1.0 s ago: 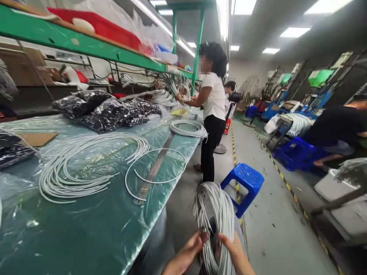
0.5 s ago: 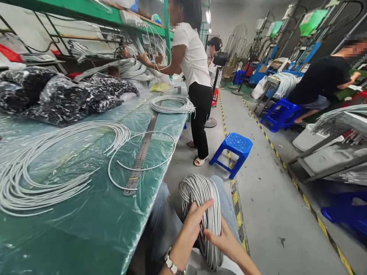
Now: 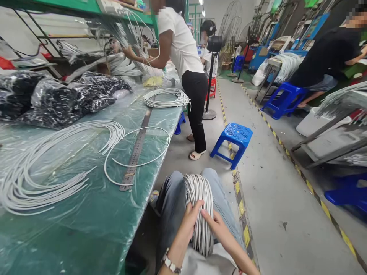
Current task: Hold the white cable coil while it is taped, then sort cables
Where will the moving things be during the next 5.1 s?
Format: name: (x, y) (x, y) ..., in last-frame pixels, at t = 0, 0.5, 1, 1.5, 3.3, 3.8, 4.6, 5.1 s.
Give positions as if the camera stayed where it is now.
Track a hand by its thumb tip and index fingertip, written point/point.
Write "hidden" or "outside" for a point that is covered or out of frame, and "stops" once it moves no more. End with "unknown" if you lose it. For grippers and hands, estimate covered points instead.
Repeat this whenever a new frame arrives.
thick white cable coil: (200, 212) (194, 206) (197, 207) stops
left hand: (203, 201)/(201, 203) (197, 196)/(196, 202) (195, 197)/(192, 209) (197, 202)/(195, 204) (196, 193)/(192, 203) (196, 192)/(192, 206) (199, 194)/(194, 208) (197, 195)/(194, 206)
right hand: (201, 210)/(195, 212) (194, 204)/(195, 213) (197, 202)/(195, 208) (196, 203)/(197, 206) (195, 204)/(196, 206) stops

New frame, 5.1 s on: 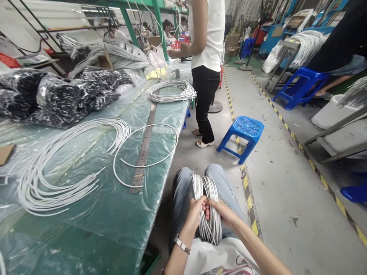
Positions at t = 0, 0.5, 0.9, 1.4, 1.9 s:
left hand: (207, 193)/(205, 204) (204, 193)/(203, 202) (201, 194)/(203, 196) (202, 189)/(202, 197) unknown

